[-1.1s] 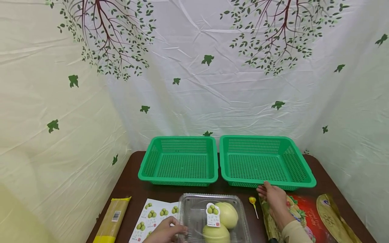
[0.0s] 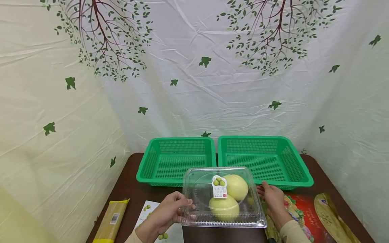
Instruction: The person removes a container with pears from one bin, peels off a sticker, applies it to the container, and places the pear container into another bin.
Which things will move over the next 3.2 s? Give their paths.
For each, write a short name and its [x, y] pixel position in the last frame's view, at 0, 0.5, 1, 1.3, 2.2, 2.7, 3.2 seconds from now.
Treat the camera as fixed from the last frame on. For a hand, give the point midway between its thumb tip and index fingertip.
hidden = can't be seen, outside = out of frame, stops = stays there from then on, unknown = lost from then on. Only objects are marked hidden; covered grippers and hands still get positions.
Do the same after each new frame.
clear plastic container with pears: [223, 197] [232, 176] [241, 169] [247, 163] [254, 157] [254, 163] hidden
left hand: [195, 198] [208, 178] [220, 170] [229, 165] [239, 154] [240, 158] unknown

